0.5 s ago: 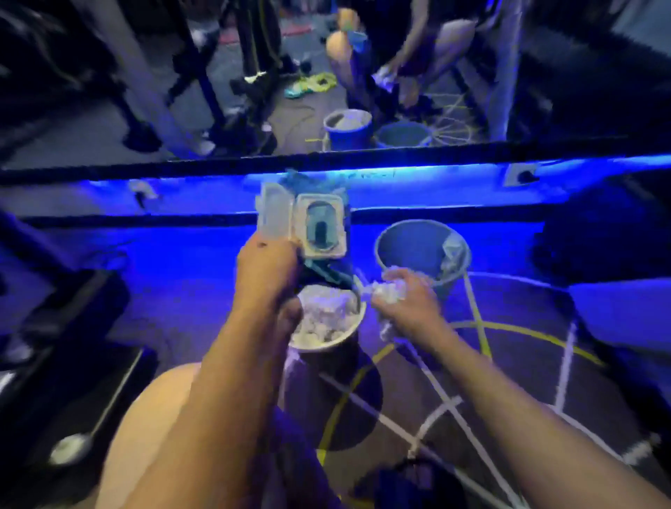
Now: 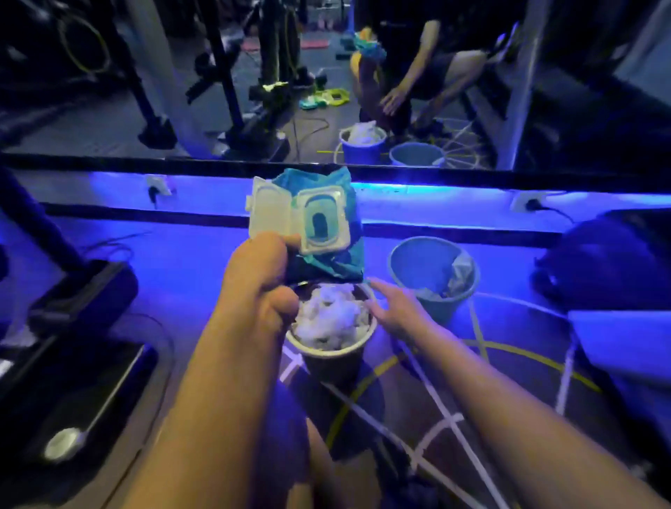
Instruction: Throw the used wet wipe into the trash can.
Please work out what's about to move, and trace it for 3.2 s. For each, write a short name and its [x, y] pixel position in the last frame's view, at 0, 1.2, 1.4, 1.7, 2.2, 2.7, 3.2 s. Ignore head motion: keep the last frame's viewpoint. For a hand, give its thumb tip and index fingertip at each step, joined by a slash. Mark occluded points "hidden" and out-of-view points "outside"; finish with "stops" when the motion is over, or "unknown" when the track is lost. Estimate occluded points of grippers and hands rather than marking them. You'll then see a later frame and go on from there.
teal wet wipe pack with white flip lid: [315, 224] [658, 272] [649, 244] outside hidden hidden hidden
left hand: [308, 241]/[311, 237] [650, 284]/[650, 253] [652, 242]/[655, 234] outside unknown
right hand: [369, 305]/[367, 282] outside outside/[666, 239] outside unknown

